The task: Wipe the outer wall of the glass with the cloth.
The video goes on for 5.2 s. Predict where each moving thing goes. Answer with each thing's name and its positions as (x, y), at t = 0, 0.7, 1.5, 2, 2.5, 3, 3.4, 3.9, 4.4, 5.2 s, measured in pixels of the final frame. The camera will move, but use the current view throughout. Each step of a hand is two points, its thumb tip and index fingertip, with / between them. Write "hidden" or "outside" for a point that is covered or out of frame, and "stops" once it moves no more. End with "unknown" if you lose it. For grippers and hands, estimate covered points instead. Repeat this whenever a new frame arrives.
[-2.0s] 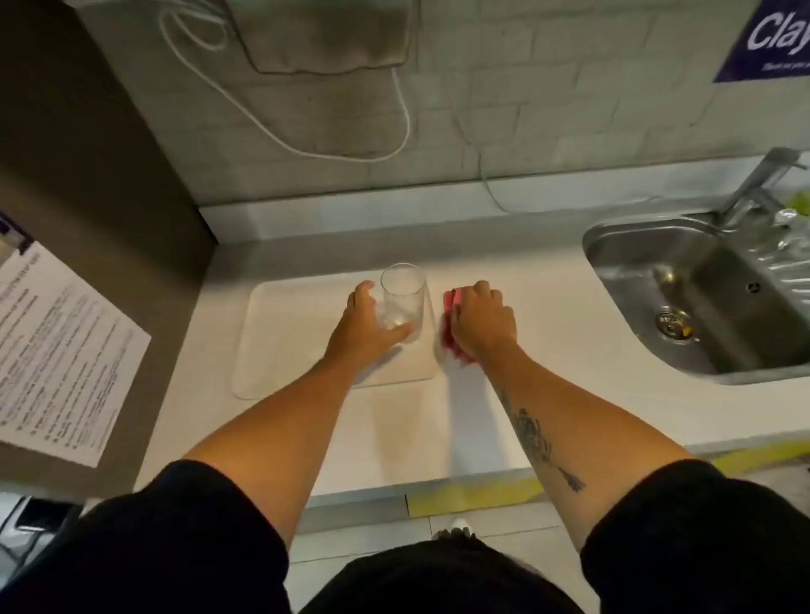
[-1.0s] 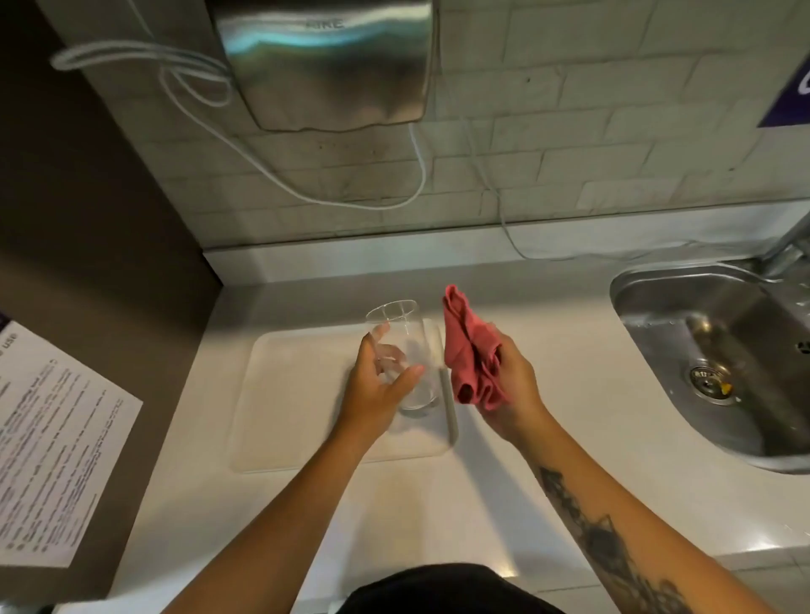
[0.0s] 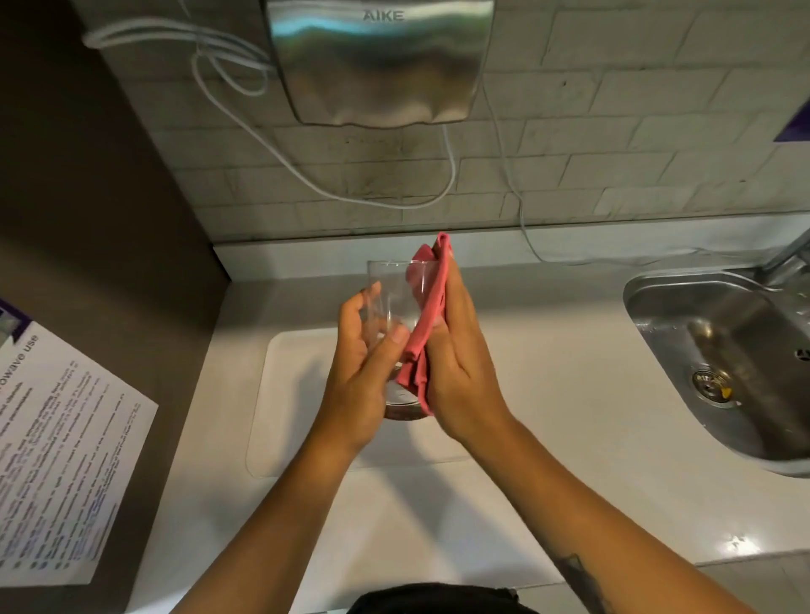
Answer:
clear drinking glass: (401, 337) (402, 317) (414, 303) (418, 303) (429, 308) (438, 319) (442, 309) (456, 311) (446, 302) (439, 291)
pink cloth: (427, 323) (417, 347) (427, 336) (431, 350) (449, 333) (461, 318) (462, 321) (483, 298) (479, 290) (463, 319)
left hand: (400, 322)/(387, 284) (402, 313)/(392, 273) (407, 294)/(398, 258) (413, 289)/(401, 255) (443, 307)/(413, 273) (436, 318)/(423, 288) (440, 307)/(423, 276) (446, 309)/(439, 282) (430, 292)/(437, 271) (455, 301)/(412, 247)
right hand: (424, 306)/(433, 246) (412, 336)/(435, 273) (425, 324)/(446, 261) (433, 341)/(459, 275) (452, 315)/(469, 255) (462, 302)/(475, 237) (466, 305)/(486, 243) (485, 275)/(485, 229) (486, 273)/(498, 216) (465, 305)/(480, 238)

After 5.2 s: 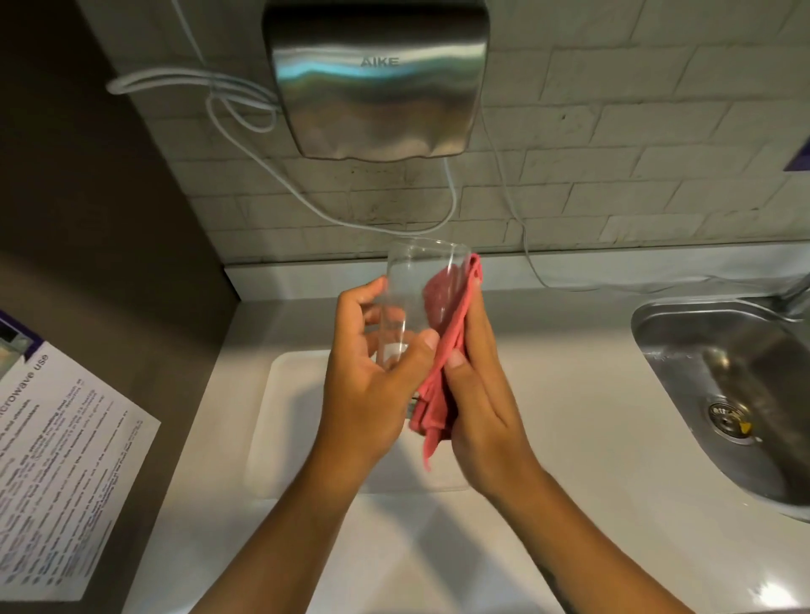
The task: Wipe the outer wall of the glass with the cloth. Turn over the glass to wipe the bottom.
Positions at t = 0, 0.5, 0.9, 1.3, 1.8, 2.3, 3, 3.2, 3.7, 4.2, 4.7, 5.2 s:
clear drinking glass: (420, 324) (433, 337) (428, 334) (432, 320) (443, 333) (440, 312) (453, 327) (441, 316) (429, 319) (428, 325) (421, 308) (432, 312)
pink cloth: (445, 352) (462, 328) (453, 328) (454, 322) (466, 300) (460, 321) (478, 303) (469, 313) (450, 331) (450, 326) (433, 361) (447, 345)
left hand: (436, 334)/(396, 281) (436, 342)/(411, 292) (430, 339)/(407, 292) (433, 321)/(407, 274) (440, 335)/(424, 294) (434, 314)/(413, 274) (447, 327)/(428, 289) (447, 321)/(412, 280) (442, 310)/(402, 273) (427, 318)/(412, 287) (407, 301)/(400, 270) (424, 302)/(415, 273)
right hand: (449, 337)/(465, 271) (462, 315)/(474, 248) (459, 312)/(472, 247) (464, 302)/(478, 240) (479, 284)/(478, 231) (465, 312)/(486, 246) (493, 286)/(488, 231) (480, 302)/(491, 239) (458, 322)/(473, 262) (455, 315)/(476, 252) (434, 354)/(461, 286) (454, 325)/(469, 263)

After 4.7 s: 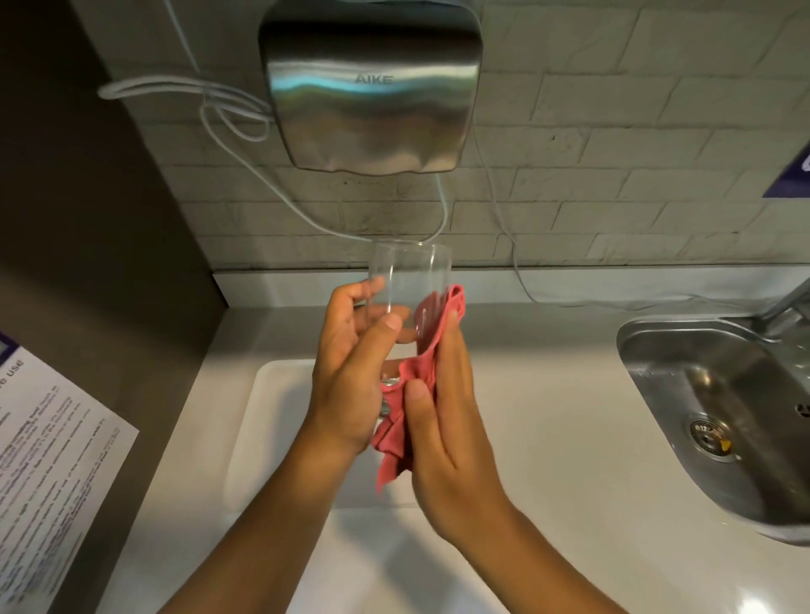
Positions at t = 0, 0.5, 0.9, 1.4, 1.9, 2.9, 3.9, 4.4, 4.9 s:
clear drinking glass: (406, 324) (417, 329) (414, 332) (428, 347) (433, 341) (407, 344) (394, 320) (388, 319) (409, 332)
pink cloth: (418, 377) (432, 361) (425, 378) (444, 352) (455, 342) (436, 346) (414, 361) (405, 384) (425, 366)
left hand: (392, 317)/(387, 286) (410, 318)/(402, 288) (411, 318)/(399, 294) (423, 336)/(410, 306) (427, 328)/(420, 298) (422, 331)/(394, 304) (394, 309)/(386, 289) (378, 299)/(374, 281) (411, 317)/(394, 295)
right hand: (419, 371)/(447, 303) (439, 342)/(456, 280) (430, 363)/(447, 298) (456, 322)/(459, 270) (467, 320)/(476, 265) (441, 335)/(454, 271) (422, 347)/(437, 278) (405, 374)/(426, 304) (429, 342)/(437, 281)

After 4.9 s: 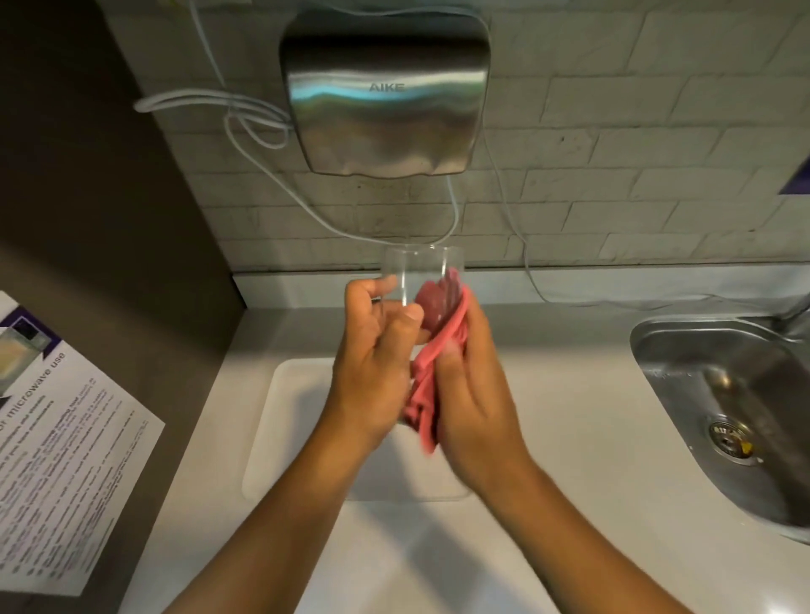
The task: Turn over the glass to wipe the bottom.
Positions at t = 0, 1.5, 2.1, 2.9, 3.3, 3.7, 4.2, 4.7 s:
clear drinking glass: (421, 324) (430, 335) (413, 315) (423, 315) (430, 335) (412, 298) (413, 314) (414, 294)
pink cloth: (437, 357) (454, 319) (432, 365) (432, 372) (452, 361) (428, 365) (444, 359) (449, 342)
left hand: (423, 309)/(407, 290) (428, 326)/(404, 298) (417, 306)/(395, 284) (413, 306)/(405, 282) (417, 317)/(416, 294) (404, 285)/(396, 267) (399, 299)/(404, 301) (413, 276)/(387, 256)
right hand: (440, 333)/(448, 276) (457, 302)/(451, 252) (443, 345)/(448, 283) (441, 350)/(455, 292) (457, 332)/(447, 293) (433, 347)/(450, 284) (443, 351)/(446, 283) (428, 352)/(447, 283)

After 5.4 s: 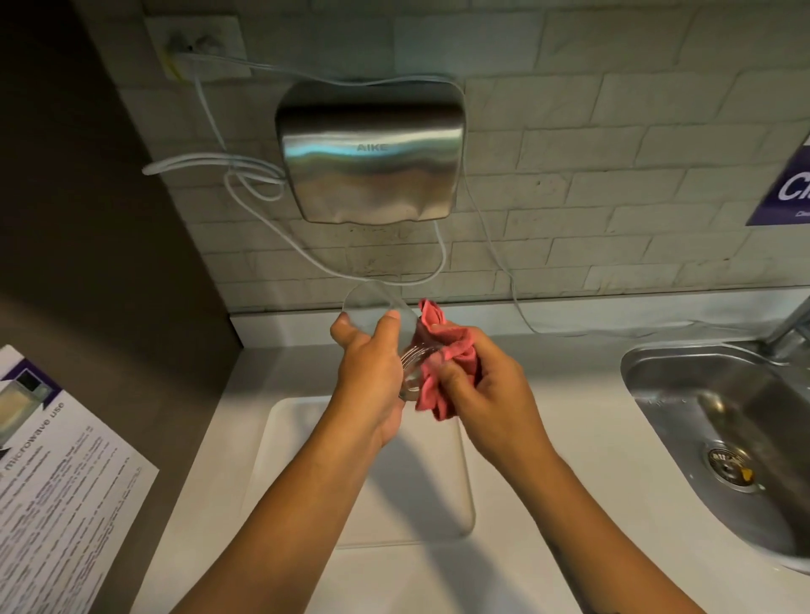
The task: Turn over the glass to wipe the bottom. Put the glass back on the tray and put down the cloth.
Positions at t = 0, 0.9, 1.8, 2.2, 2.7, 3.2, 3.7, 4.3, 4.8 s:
clear drinking glass: (392, 337) (395, 336) (400, 343) (405, 351) (386, 379) (412, 424) (416, 432) stops
pink cloth: (443, 360) (438, 366) (420, 391) (416, 406) (453, 419) (478, 442) (489, 452) (497, 483) (507, 475)
left hand: (392, 315)/(356, 305) (393, 318)/(372, 314) (407, 346)/(373, 287) (411, 356)/(373, 297) (395, 391)/(352, 340) (426, 454)/(399, 410) (418, 463)/(391, 458) (495, 439)/(501, 433) (495, 434)/(483, 437)
right hand: (433, 356)/(427, 341) (391, 389)/(434, 328) (423, 361)/(428, 314) (421, 370)/(422, 328) (460, 410)/(443, 376) (488, 426)/(475, 397) (494, 435)/(482, 398) (513, 455)/(508, 444) (517, 439)/(510, 445)

